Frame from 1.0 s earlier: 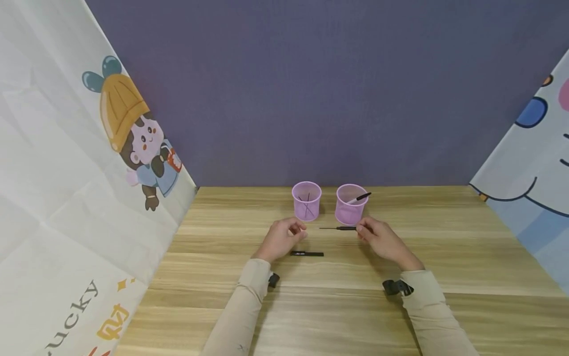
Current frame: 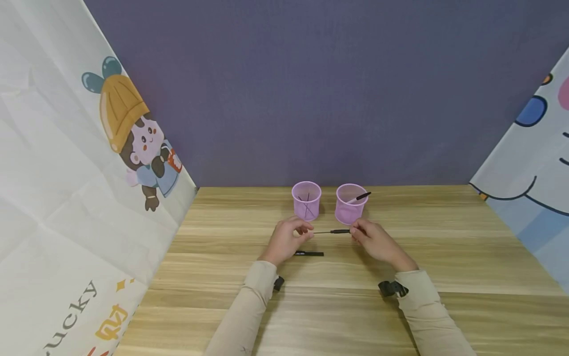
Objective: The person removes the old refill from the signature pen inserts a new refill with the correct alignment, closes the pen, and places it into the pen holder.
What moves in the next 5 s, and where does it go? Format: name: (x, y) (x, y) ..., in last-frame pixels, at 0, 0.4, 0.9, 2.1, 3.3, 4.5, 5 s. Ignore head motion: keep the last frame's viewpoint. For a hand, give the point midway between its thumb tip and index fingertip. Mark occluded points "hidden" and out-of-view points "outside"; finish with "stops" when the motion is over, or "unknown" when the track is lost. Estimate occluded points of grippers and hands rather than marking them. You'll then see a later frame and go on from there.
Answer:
left hand: (316, 233) (316, 236) (315, 236) (311, 234) (307, 232) (302, 230) (301, 232)

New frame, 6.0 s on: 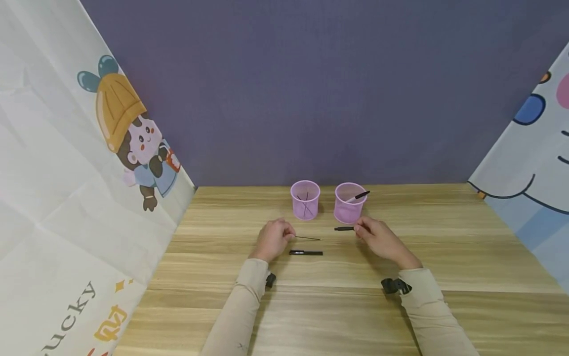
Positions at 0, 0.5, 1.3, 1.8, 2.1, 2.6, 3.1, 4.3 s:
black pen grip section: (345, 228) (345, 229) (345, 229) (345, 229) (345, 229) (344, 227) (342, 222) (341, 217)
left hand: (297, 238) (294, 240) (290, 240) (290, 240) (290, 235) (295, 218) (301, 193) (312, 190)
right hand: (360, 232) (359, 232) (359, 232) (359, 232) (359, 231) (358, 231) (358, 226) (355, 221)

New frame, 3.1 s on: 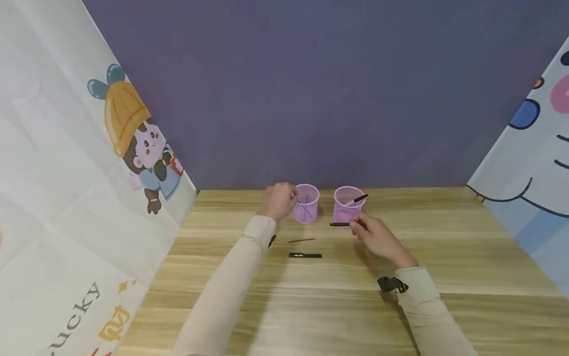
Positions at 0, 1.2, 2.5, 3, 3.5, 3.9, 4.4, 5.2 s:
thin pen refill: (307, 206) hidden (293, 198) (297, 200) (298, 221) (300, 226) stops
left hand: (300, 196) (311, 193) (286, 190) (288, 209) (289, 225) (288, 227) stops

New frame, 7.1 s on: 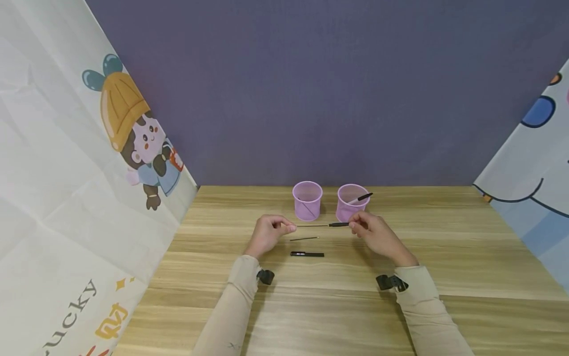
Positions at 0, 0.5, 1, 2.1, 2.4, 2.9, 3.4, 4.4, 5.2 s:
thin pen refill: (312, 225) (312, 225) (313, 225) (314, 226) (315, 227) (316, 228) (315, 229) (317, 230) (324, 225)
left hand: (298, 229) (298, 228) (300, 228) (303, 229) (305, 230) (307, 231) (310, 232) (313, 232) (306, 251)

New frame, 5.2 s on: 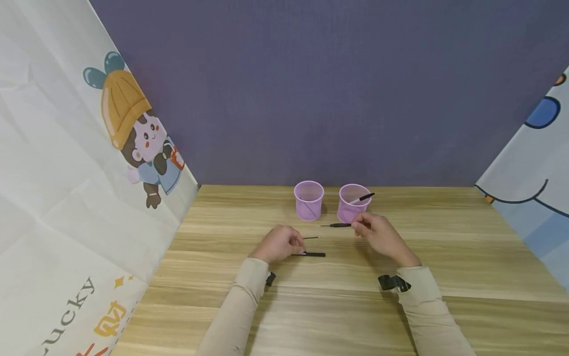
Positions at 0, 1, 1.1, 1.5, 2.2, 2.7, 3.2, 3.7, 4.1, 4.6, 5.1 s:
black pen barrel with white label: (309, 254) (310, 255) (310, 254) (312, 253) (307, 236) (303, 230) (302, 229) (304, 230) (306, 230) stops
left hand: (307, 251) (304, 259) (304, 259) (306, 255) (301, 240) (297, 235) (297, 233) (299, 234) stops

